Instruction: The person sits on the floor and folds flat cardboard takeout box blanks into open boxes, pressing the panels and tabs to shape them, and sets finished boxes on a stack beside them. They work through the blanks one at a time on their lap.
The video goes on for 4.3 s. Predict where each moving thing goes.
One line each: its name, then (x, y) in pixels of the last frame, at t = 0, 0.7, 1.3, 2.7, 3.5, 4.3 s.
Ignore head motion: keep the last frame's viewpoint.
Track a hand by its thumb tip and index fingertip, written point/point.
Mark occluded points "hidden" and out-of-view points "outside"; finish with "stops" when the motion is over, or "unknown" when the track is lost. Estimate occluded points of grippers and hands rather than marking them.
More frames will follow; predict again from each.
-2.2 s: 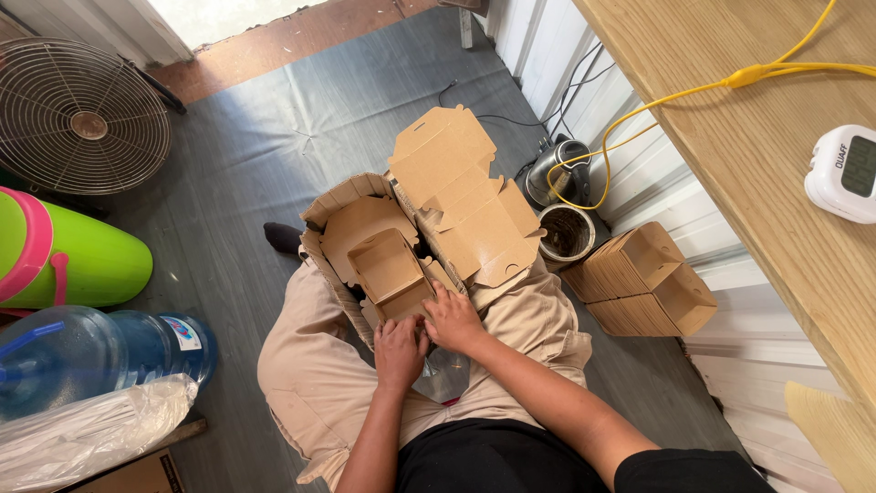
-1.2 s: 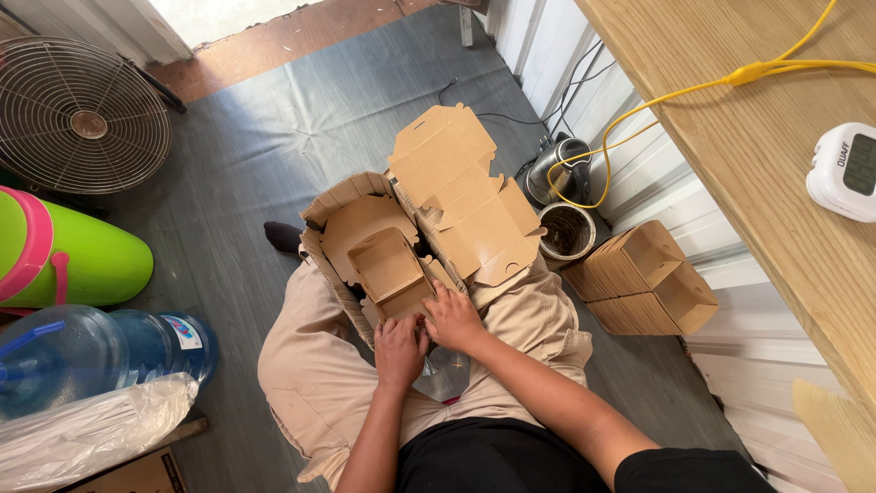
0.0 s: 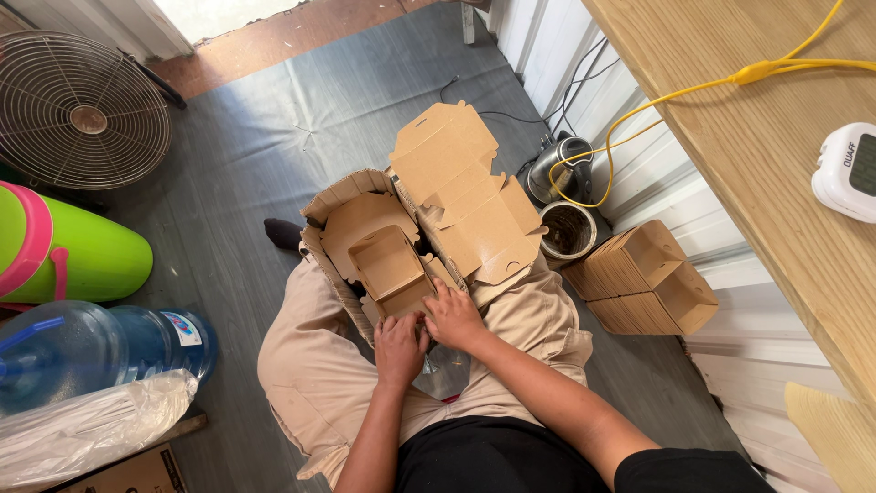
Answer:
flat brown cardboard box blank: (465, 193) (465, 193) (465, 193) (409, 284) (445, 262) (469, 238)
left hand: (427, 323)/(423, 310) (427, 323)/(423, 310) (426, 324)/(421, 312) (405, 328)/(409, 322) (456, 325)/(446, 297) (471, 284)/(459, 255)
right hand: (417, 317)/(417, 288) (417, 316)/(417, 288) (451, 251)/(451, 226) (491, 393)/(462, 389) (472, 315)/(477, 290) (465, 308)/(465, 288)

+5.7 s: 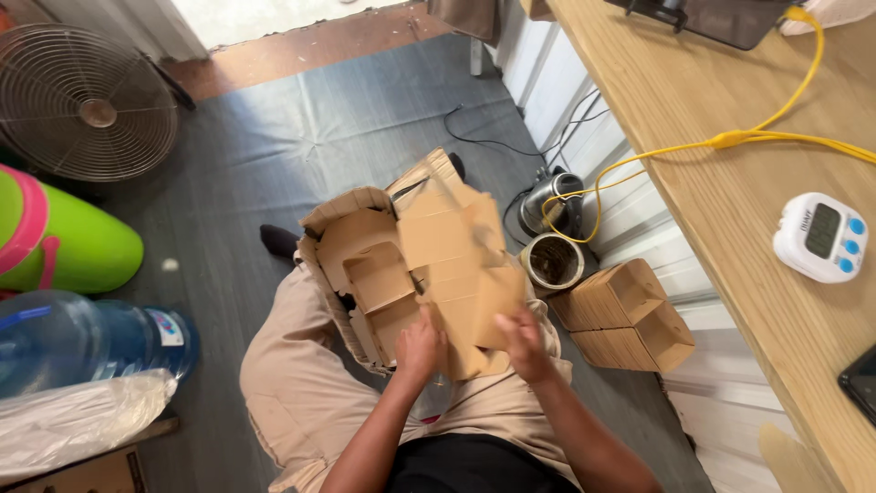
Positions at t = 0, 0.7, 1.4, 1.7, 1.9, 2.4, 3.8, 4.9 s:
flat brown cardboard box blank: (479, 274) (464, 330) (467, 320) (481, 322) (476, 315) (473, 299) (476, 307) (404, 372)
left hand: (444, 327)/(424, 298) (311, 355)/(310, 339) (416, 408)/(398, 394) (413, 405)/(398, 396) (410, 415)/(396, 386) (401, 389)/(385, 384) (403, 374)/(389, 370) (425, 411)/(403, 372)
right hand: (495, 313)/(485, 311) (446, 366)/(435, 342) (429, 376)/(416, 365) (429, 380)/(415, 369) (430, 377)/(416, 366) (419, 374)/(408, 365) (427, 366)/(414, 355) (441, 433)/(428, 408)

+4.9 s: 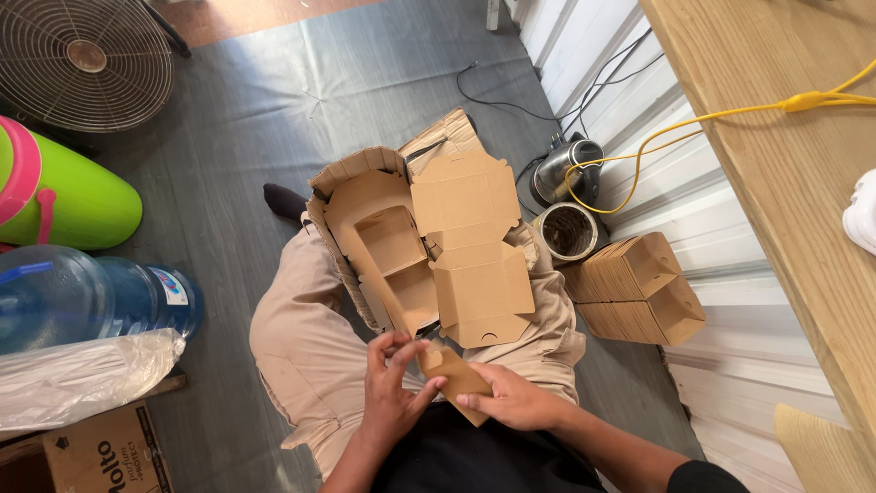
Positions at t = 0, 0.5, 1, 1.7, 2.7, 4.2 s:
flat brown cardboard box blank: (422, 340) (438, 358) (443, 360) (453, 362) (457, 361) (517, 375)
left hand: (443, 379)/(422, 340) (436, 433)/(448, 411) (444, 428)/(450, 414) (464, 434)/(456, 424) (474, 427)/(479, 369) (458, 407)/(450, 344)
right hand: (459, 400)/(445, 376) (462, 413)/(446, 405) (471, 409)/(458, 407) (468, 412)/(453, 422) (471, 410)/(463, 409) (470, 417)/(475, 413)

